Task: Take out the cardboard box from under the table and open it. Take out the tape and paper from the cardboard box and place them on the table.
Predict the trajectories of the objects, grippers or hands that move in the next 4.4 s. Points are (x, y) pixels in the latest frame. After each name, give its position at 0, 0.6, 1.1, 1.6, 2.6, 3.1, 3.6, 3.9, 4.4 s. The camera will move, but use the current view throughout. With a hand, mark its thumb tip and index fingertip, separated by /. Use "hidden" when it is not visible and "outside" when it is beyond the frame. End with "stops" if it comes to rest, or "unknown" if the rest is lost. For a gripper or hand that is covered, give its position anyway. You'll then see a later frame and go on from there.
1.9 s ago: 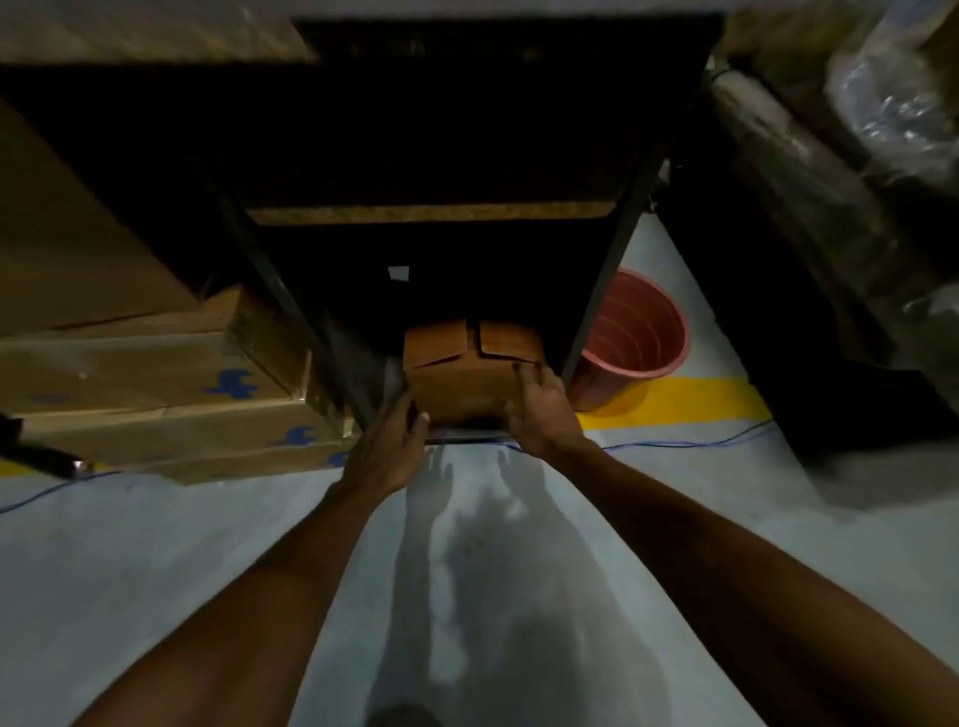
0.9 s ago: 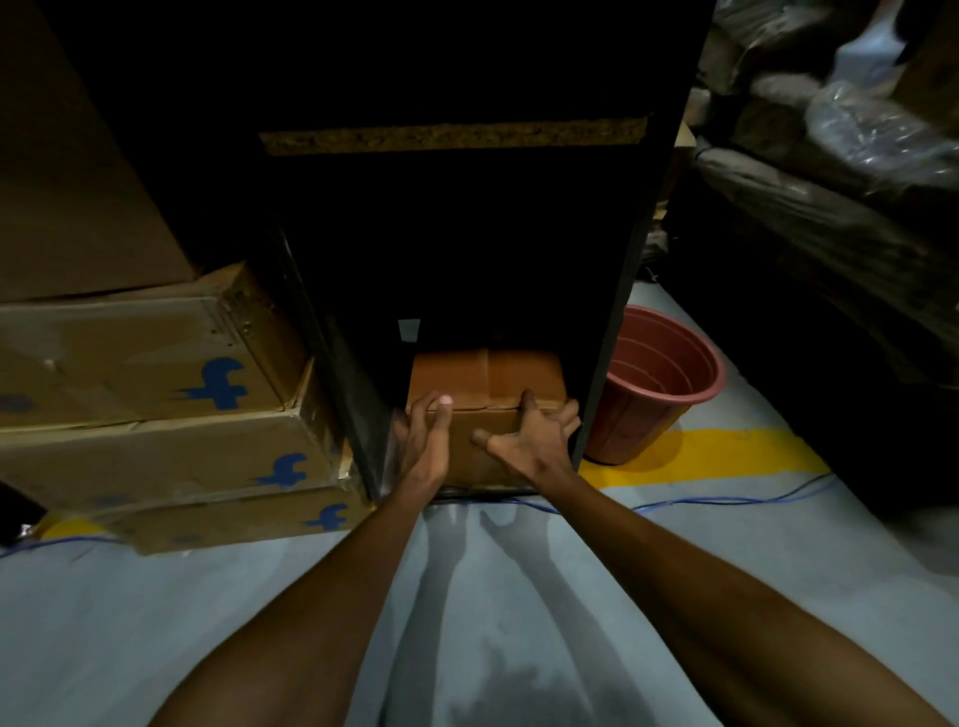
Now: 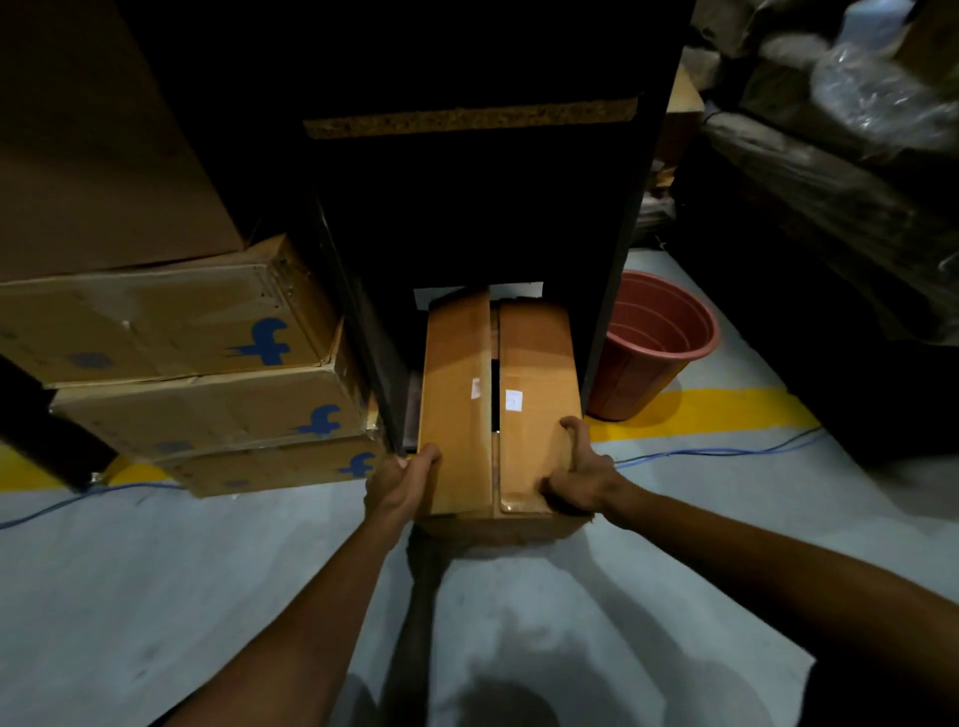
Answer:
brown cardboard box: (499, 417) (513, 461) (532, 540) (534, 546) (554, 549) (522, 548) (533, 548) (539, 550) (533, 586)
left hand: (440, 443)/(421, 471) (460, 442)/(431, 456) (483, 493)/(439, 530) (529, 524)/(488, 447) (516, 495)/(491, 480) (454, 548)/(423, 494) (453, 520)/(422, 467) (449, 520)/(421, 466) (445, 519)/(421, 468)
right hand: (537, 479)/(565, 427) (532, 445)/(598, 421) (547, 494)/(611, 470) (527, 497)/(568, 424) (610, 526)/(629, 480) (574, 546)/(615, 475) (565, 548)/(574, 501) (543, 549)/(567, 544) outside/(556, 695)

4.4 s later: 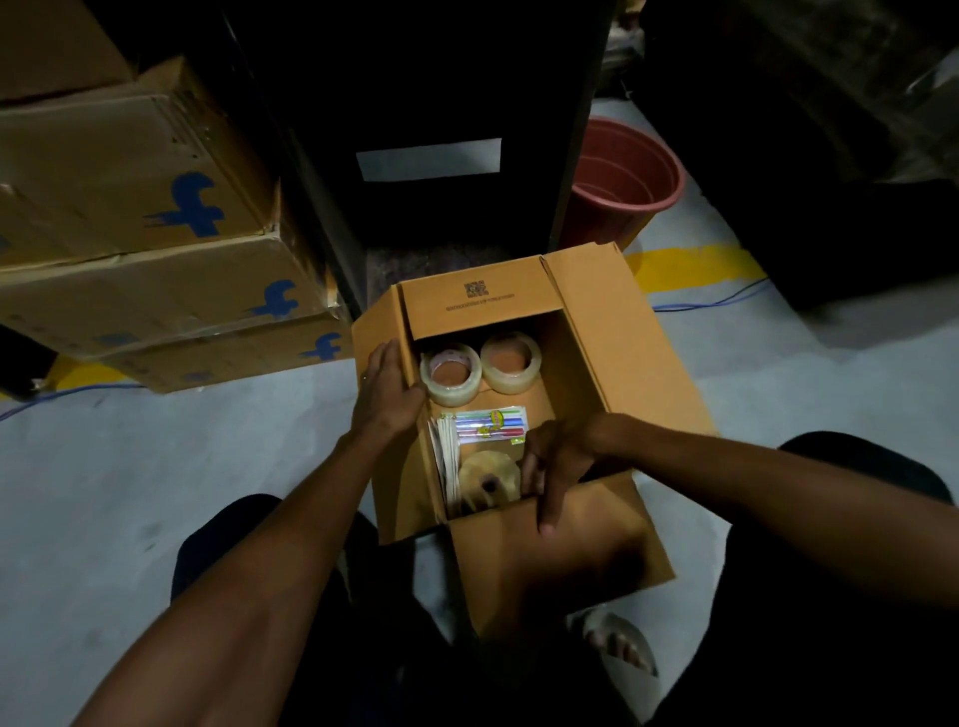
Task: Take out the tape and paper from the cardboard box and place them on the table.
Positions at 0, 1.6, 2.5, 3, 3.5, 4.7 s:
brown cardboard box: (509, 427) (506, 413) stops
yellow label roll: (489, 480) (489, 480) (503, 476) (503, 473) (509, 473) hidden
left hand: (421, 380)/(391, 336) (418, 354)/(390, 323) (500, 456)/(502, 432) (494, 474)/(496, 441) (493, 495)/(492, 469) unknown
right hand: (546, 525)/(533, 506) (475, 315)/(462, 260) unknown

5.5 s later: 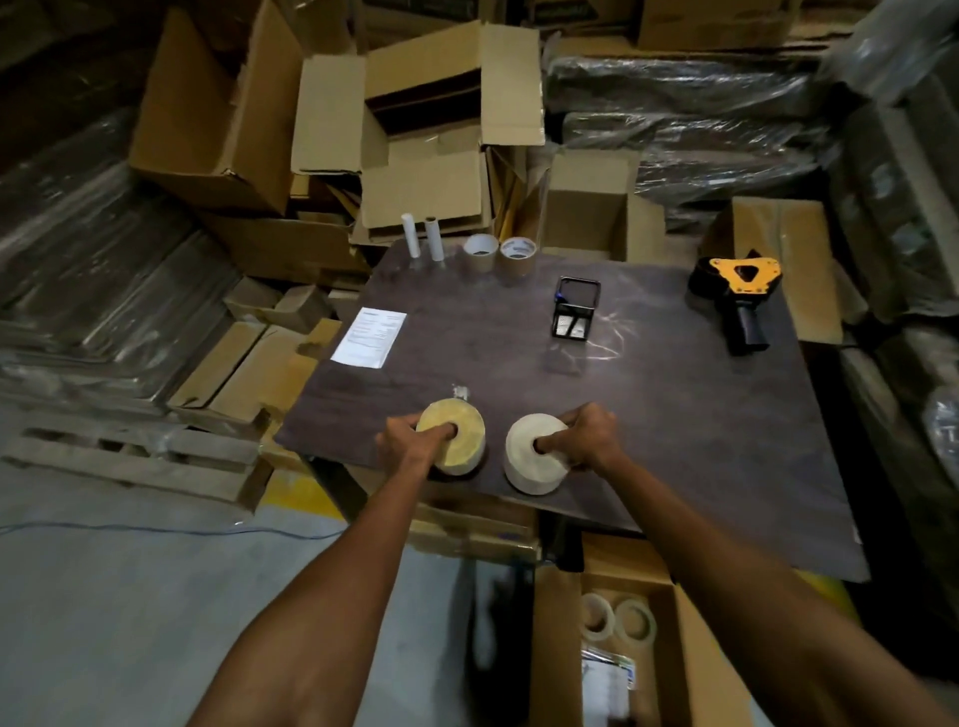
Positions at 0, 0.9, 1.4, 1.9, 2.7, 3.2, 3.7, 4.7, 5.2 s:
yellow label roll: (453, 436) (432, 419) (400, 415) stops
white label roll: (536, 453) (503, 432) (462, 428) stops
clear tape roll with white core: (595, 616) (595, 616) (595, 616) (595, 616) (595, 616) (595, 616) (598, 617) (607, 622) (643, 647)
clear tape roll with brown core: (635, 622) (635, 622) (635, 622) (635, 622) (635, 622) (635, 622) (628, 620) (636, 614) (695, 653)
left hand: (457, 421)/(430, 421) (452, 441)/(424, 403) (421, 439)/(388, 399) (422, 497)/(400, 478) (676, 724)/(660, 700) (634, 672)/(607, 633) (613, 648)/(589, 597) (615, 657)/(605, 600) (674, 701)/(631, 617)
right hand: (530, 449)/(554, 442) (487, 465)/(512, 415) (448, 456)/(473, 411) (509, 481)/(514, 462) outside/(714, 722) (644, 675)/(652, 668) (626, 630)/(640, 612) (633, 654)/(643, 595) (700, 700)/(727, 631)

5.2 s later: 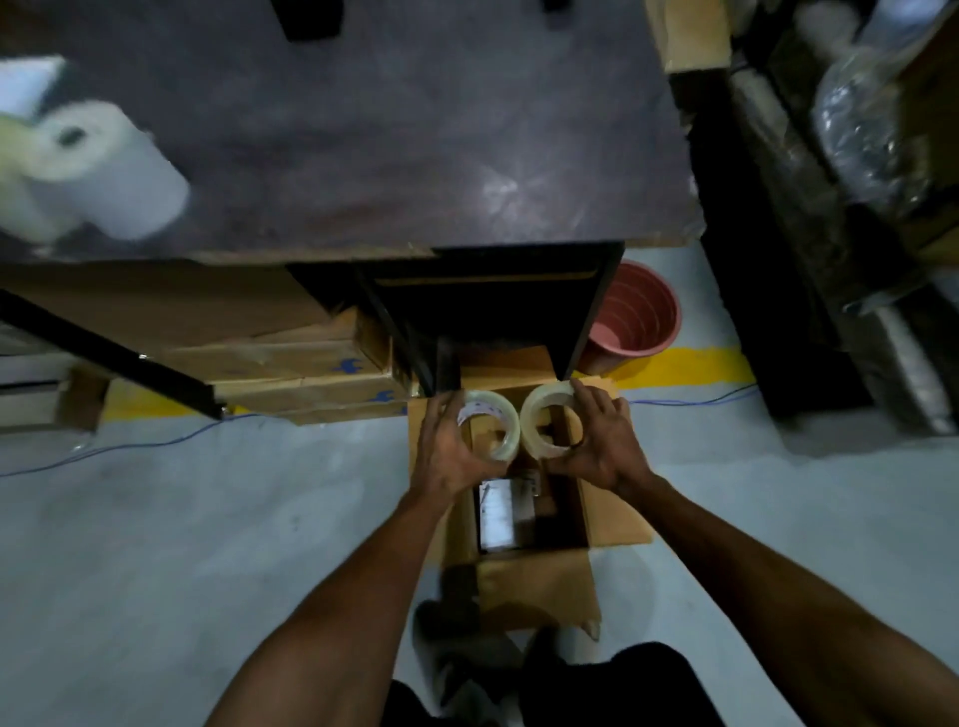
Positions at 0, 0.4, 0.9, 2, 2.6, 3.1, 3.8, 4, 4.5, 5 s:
clear tape roll with white core: (485, 427) (412, 412) (236, 226) (266, 164) (258, 174) stops
clear tape roll with brown core: (551, 421) (551, 399) (416, 204) (384, 159) stops
left hand: (510, 469)/(462, 397) (468, 466)/(395, 375) (259, 254)/(170, 177) (277, 193)/(208, 123) (274, 306)/(265, 280) (487, 515)/(487, 490) (510, 517)/(504, 504) (513, 511)/(499, 502) unknown
right hand: (541, 460)/(580, 384) (538, 474)/(585, 321) (359, 248)/(444, 106) (327, 189)/(420, 83) (428, 251)/(471, 209) (571, 490)/(572, 475) (532, 514)/(542, 505) (531, 509)/(538, 505) unknown

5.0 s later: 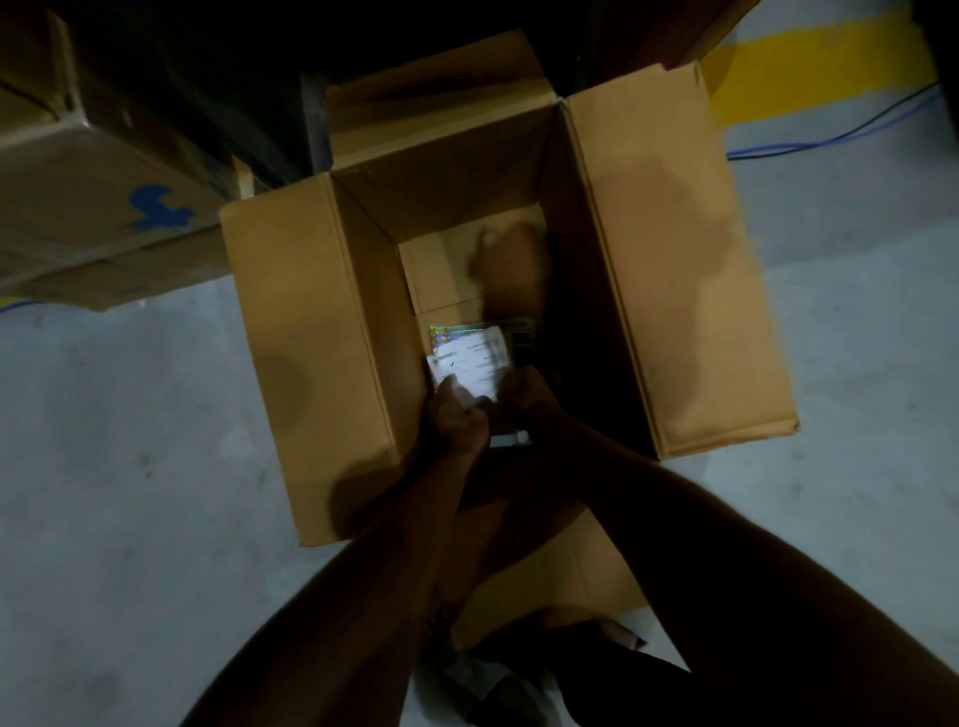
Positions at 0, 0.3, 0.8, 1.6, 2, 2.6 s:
stack of printed paper slips: (479, 382) (495, 369) (506, 338) hidden hidden hidden
left hand: (478, 392)/(451, 384) (481, 388)/(424, 362) (490, 377)/(418, 298) unknown
right hand: (507, 389)/(511, 379) (527, 372)/(520, 361) (540, 344)/(563, 299) unknown

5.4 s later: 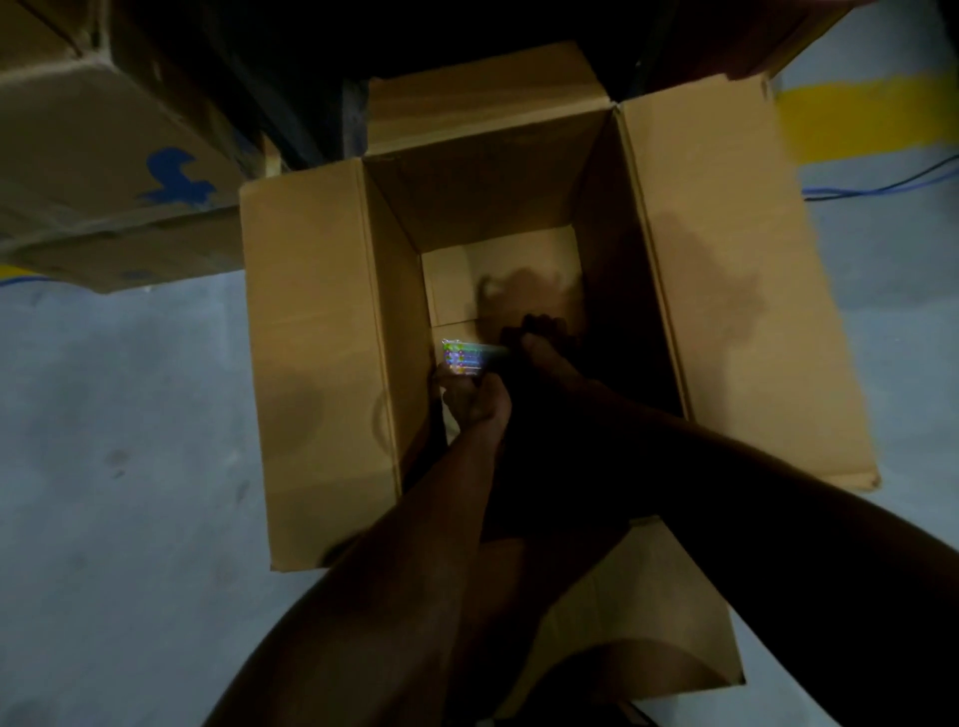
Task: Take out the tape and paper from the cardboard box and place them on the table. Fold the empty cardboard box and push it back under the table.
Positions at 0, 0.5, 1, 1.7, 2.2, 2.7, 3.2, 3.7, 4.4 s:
pack of colored pens: hidden (486, 329) (566, 102) hidden hidden hidden hidden hidden hidden

